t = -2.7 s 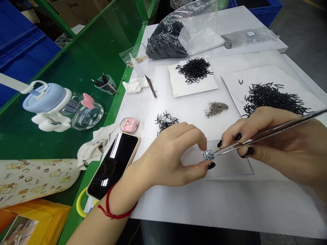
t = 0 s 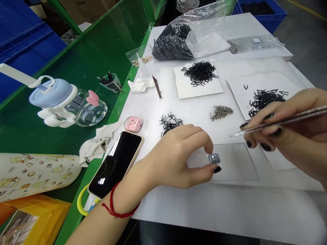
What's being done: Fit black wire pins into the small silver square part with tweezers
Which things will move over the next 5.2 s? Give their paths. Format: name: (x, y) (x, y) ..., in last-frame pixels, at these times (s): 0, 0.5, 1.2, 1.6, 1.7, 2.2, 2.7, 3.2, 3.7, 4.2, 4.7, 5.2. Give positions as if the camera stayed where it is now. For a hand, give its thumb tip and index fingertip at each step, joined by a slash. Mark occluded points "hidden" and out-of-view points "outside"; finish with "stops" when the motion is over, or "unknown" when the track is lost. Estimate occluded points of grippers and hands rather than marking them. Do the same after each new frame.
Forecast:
long metal tweezers: (286, 120) (278, 140) (282, 136) (286, 100) (277, 101) (277, 100) (274, 102) (318, 112) (299, 139) (299, 137) stops
right hand: (253, 130)/(261, 126) (241, 151)/(248, 153) (262, 138)/(252, 124) (245, 110)/(246, 108) (241, 111)/(242, 110) (244, 106)/(243, 106) (242, 108)/(240, 109) (261, 127)/(269, 124) (248, 156)/(255, 159) (247, 152)/(255, 156) (251, 154)/(256, 157) (253, 155)/(255, 158)

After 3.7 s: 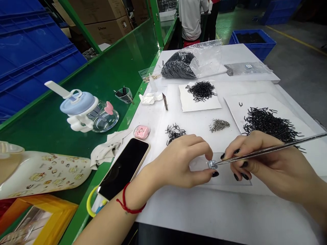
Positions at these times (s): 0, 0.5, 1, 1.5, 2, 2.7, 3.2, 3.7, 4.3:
long metal tweezers: (273, 148) (273, 147) (274, 147) (275, 146) (269, 115) (286, 114) (272, 147) stops
right hand: (240, 161)/(244, 163) (239, 158)/(244, 161) (242, 160)/(244, 161) (243, 161)/(244, 162) (246, 126)/(245, 125) (250, 128)/(252, 125) (240, 161)/(246, 160) stops

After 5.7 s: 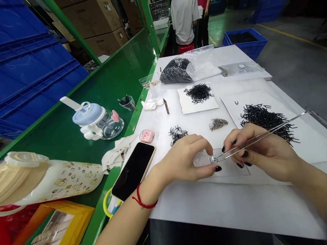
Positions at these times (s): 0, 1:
small silver square part: (214, 159) (206, 151)
left hand: (218, 169)/(213, 158) (181, 142)/(179, 134)
right hand: (240, 153)/(242, 150) (262, 113)/(244, 108)

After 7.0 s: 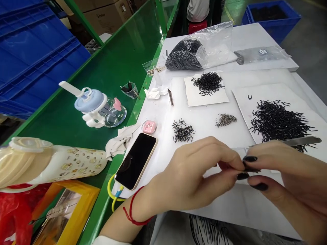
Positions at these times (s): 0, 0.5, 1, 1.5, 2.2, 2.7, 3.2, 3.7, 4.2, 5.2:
long metal tweezers: hidden (279, 140) (286, 138) (273, 140) (263, 141) (264, 144) (271, 143) (279, 140) (281, 140) (282, 141)
small silver square part: hidden (219, 159) (230, 161) (228, 160) (227, 162) (226, 162) (223, 161) (227, 161) hidden hidden
black forked wire pin: (251, 170) (242, 165) (259, 164) (238, 155) (236, 158) (239, 161) (244, 161) (251, 162) (239, 164) (234, 165)
left hand: (235, 169)/(246, 176) (220, 161)/(217, 157) (233, 171)/(235, 161) (230, 170)/(233, 164) (228, 168)/(229, 164) (229, 170)/(231, 167) (225, 168)/(228, 166) (224, 164)/(227, 162) (226, 172)/(241, 170) (225, 167)/(238, 170)

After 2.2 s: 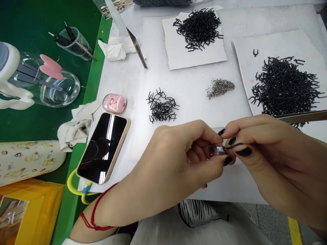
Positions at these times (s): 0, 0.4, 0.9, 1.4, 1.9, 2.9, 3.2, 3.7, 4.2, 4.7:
long metal tweezers: (291, 118) (281, 123) (301, 120) outside (325, 114) outside (325, 117) (319, 116) stops
black forked wire pin: (235, 146) (234, 147) (244, 149) (257, 151) (238, 156) (229, 158) stops
left hand: (219, 157)/(222, 153) (220, 160)/(225, 158) (215, 157)/(221, 158) (214, 152)/(218, 149) (217, 167)/(242, 168) (216, 160)/(238, 169) (213, 161)/(235, 167) (213, 161)/(234, 167) (209, 162)/(233, 172) (208, 161)/(232, 167)

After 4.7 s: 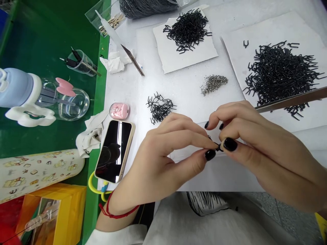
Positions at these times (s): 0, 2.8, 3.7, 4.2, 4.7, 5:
long metal tweezers: (292, 101) (288, 88) (273, 74) (290, 76) (269, 118) (268, 118)
left hand: (203, 152)/(221, 155) (202, 147)/(213, 131) (203, 142)/(208, 133) (200, 141)/(207, 133) (205, 141)/(204, 139) (206, 141)/(205, 138)
right hand: (226, 144)/(223, 155) (247, 99)/(235, 102) (227, 88)/(226, 86) (252, 94)/(263, 85) (238, 135)/(245, 130) (237, 135)/(241, 129)

